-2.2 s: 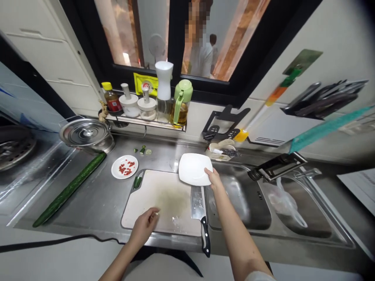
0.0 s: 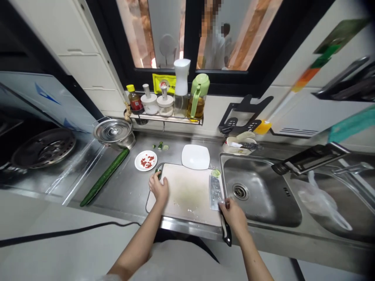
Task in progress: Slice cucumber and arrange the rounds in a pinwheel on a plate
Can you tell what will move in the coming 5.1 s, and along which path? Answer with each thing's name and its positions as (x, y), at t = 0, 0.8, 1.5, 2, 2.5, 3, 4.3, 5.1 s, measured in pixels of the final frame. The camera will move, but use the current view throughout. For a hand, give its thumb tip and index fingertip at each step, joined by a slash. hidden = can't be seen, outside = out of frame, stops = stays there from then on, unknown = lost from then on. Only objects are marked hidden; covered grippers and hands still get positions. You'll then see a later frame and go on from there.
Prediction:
black-handled kitchen knife: (219, 201) (219, 208) (208, 200) (192, 200) (189, 202) (187, 202) (184, 197) (183, 193)
short cucumber piece: (158, 174) (167, 185) (181, 196) (180, 197) (177, 198) stops
left hand: (164, 178)/(160, 173) (168, 187)/(166, 180) (179, 197)/(182, 193) (179, 200)/(181, 195) (177, 201)/(180, 197) (177, 201)/(179, 198) (176, 199)/(178, 196) (175, 197)/(177, 195)
right hand: (221, 201)/(224, 201) (217, 212)/(224, 212) (210, 207)/(210, 208) (197, 211)/(194, 205) (198, 217)/(192, 212) (195, 218)/(191, 213) (192, 212)/(188, 207) (189, 204)/(185, 204)

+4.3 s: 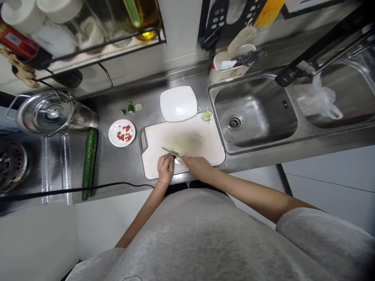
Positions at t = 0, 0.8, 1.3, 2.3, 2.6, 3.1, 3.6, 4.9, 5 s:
black-handled kitchen knife: (179, 155) (177, 153) (176, 153) (173, 151) (178, 149) (197, 152) (198, 149) (181, 156) (182, 156)
thin cucumber round: hidden hidden hidden hidden hidden (181, 148) (162, 136) stops
left hand: (172, 159)/(174, 156) (171, 158)/(173, 155) (168, 157)/(170, 152) (170, 157)/(169, 153) (168, 157)/(165, 153) (181, 147)/(182, 144) (161, 136)/(161, 136) (170, 158)/(171, 153) (170, 158)/(171, 154)
right hand: (192, 165)/(186, 161) (187, 159)/(183, 160) (188, 158)/(183, 157) (182, 156)/(177, 155) (189, 154)/(184, 151) (196, 153)/(190, 150) (204, 154)/(203, 151) (194, 163)/(187, 161) (193, 163)/(187, 162)

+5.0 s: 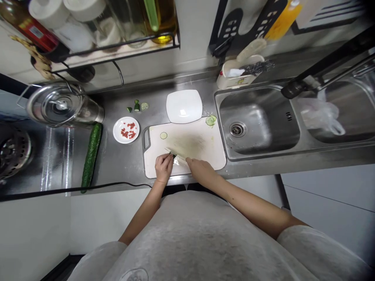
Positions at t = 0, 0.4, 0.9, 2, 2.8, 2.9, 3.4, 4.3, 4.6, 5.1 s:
black-handled kitchen knife: (183, 158) (181, 157) (179, 156) (177, 154) (178, 152) (181, 152) (200, 154) (207, 150) (204, 150) (191, 157)
thin cucumber round: hidden hidden hidden hidden hidden hidden (183, 149) (167, 136) stops
left hand: (172, 158)/(173, 155) (172, 158)/(173, 156) (171, 158)/(173, 157) (171, 158)/(174, 157) (170, 157)/(172, 154) (165, 156)/(163, 151) (185, 149)/(185, 146) (165, 135)/(166, 134) (160, 140)/(160, 138) (172, 159)/(173, 154)
right hand: (195, 165)/(189, 164) (193, 167)/(189, 165) (189, 164)/(186, 163) (186, 160)/(182, 159) (186, 158)/(182, 157) (190, 156)/(186, 153) (196, 156)/(193, 153) (213, 156)/(211, 152) (208, 153)/(207, 155) (194, 160)/(195, 161)

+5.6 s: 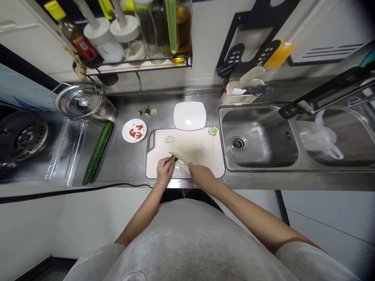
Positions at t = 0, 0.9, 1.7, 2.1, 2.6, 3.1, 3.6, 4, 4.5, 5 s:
black-handled kitchen knife: (186, 163) (182, 161) (179, 159) (180, 159) (179, 158) (180, 158) (197, 157) (201, 166) (206, 165) (209, 163)
thin cucumber round: hidden hidden hidden hidden hidden hidden (182, 154) (187, 162) (175, 143) (174, 141)
left hand: (173, 162)/(175, 157) (174, 163)/(175, 160) (173, 162)/(175, 160) (173, 162)/(175, 160) (173, 161)/(175, 159) (173, 161)/(174, 157) (178, 153)/(177, 148) (184, 159)/(185, 158) (173, 144)/(173, 144) (171, 139)/(171, 139)
right hand: (193, 170)/(191, 169) (192, 170)/(188, 169) (188, 167)/(183, 166) (187, 166)/(182, 166) (185, 164)/(180, 164) (189, 163)/(185, 162) (198, 158)/(191, 153) (203, 168)/(197, 162) (216, 169)/(209, 162) (216, 167)/(212, 160)

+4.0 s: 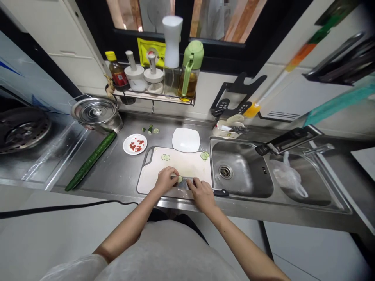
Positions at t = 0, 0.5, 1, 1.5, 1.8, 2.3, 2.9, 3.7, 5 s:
black-handled kitchen knife: (192, 185) (196, 185) (198, 183) (191, 183) (183, 181) (178, 182) (176, 182) (175, 180) (172, 178)
thin cucumber round: (179, 179) (170, 161) (169, 159) stops
left hand: (177, 176)/(178, 175) (169, 162)/(169, 161) (167, 157)/(167, 157) (161, 169)/(162, 168) (165, 176)/(167, 173) (166, 179)/(168, 176) stops
right hand: (193, 186)/(188, 180) (204, 190)/(198, 182) (204, 188)/(201, 181) (191, 182)/(190, 187) (184, 184)/(186, 188) (183, 190)/(182, 191) (184, 193)/(180, 192) (182, 190)/(178, 189) (178, 184)/(173, 185)

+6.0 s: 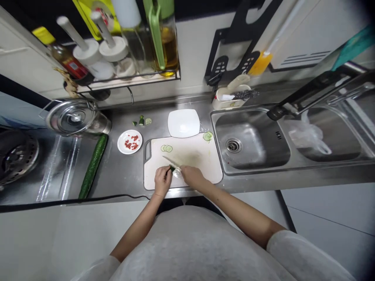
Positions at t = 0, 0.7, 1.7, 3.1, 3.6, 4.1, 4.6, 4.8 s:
black-handled kitchen knife: (178, 167) (198, 167) (205, 167) (183, 173) (181, 173) (181, 172) (178, 170) (176, 169)
thin cucumber round: hidden (183, 163) (171, 148) stops
left hand: (170, 171)/(171, 167) (184, 162)/(184, 160) (169, 147)/(169, 148) (171, 173)/(173, 170) stops
right hand: (184, 171)/(182, 170) (197, 170)/(192, 163) (212, 172)/(209, 165) (192, 184)/(189, 183) (190, 184)/(187, 183) (189, 182)/(185, 181) (186, 179)/(182, 178) (184, 177)/(181, 177)

